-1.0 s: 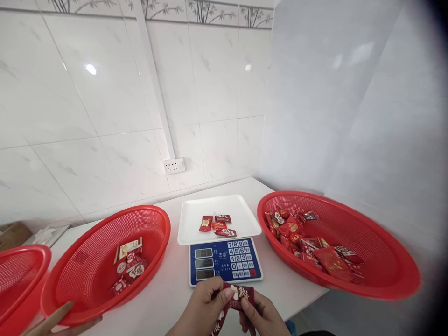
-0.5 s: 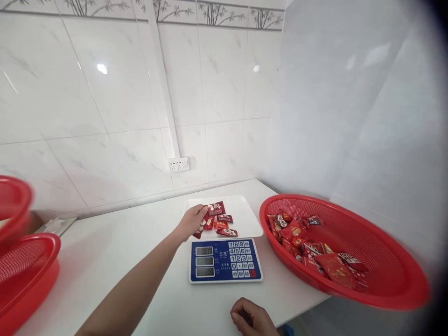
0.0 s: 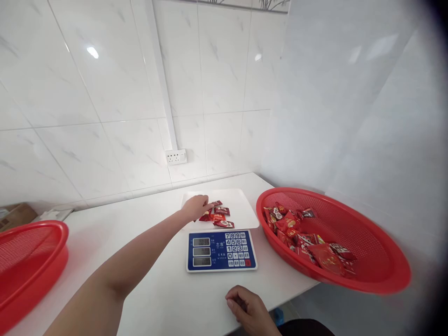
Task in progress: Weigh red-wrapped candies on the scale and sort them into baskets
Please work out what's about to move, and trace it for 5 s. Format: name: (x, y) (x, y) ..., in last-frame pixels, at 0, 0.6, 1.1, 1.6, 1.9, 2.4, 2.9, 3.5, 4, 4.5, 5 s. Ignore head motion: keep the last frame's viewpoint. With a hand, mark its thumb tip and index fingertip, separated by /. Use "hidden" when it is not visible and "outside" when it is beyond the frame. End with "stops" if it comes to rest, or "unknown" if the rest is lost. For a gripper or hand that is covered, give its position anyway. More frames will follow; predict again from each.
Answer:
dark red wrapped candy: hidden hidden hidden (195, 215) (194, 215) (193, 215) hidden hidden (226, 280) (212, 271) (209, 212)
left hand: (214, 207)/(210, 207) (222, 212)/(213, 213) (221, 209)/(221, 206) (212, 209)/(211, 208) (215, 207)/(214, 204) (207, 205)/(206, 201) unknown
right hand: (228, 299)/(227, 305) (228, 299)/(227, 304) (228, 300)/(226, 304) (227, 300)/(225, 303) (227, 301)/(225, 303) (226, 303)/(225, 303) (228, 303)/(226, 303) (227, 300)/(226, 302) (221, 286)/(220, 296) (215, 277)/(213, 279) (217, 212)/(209, 210)

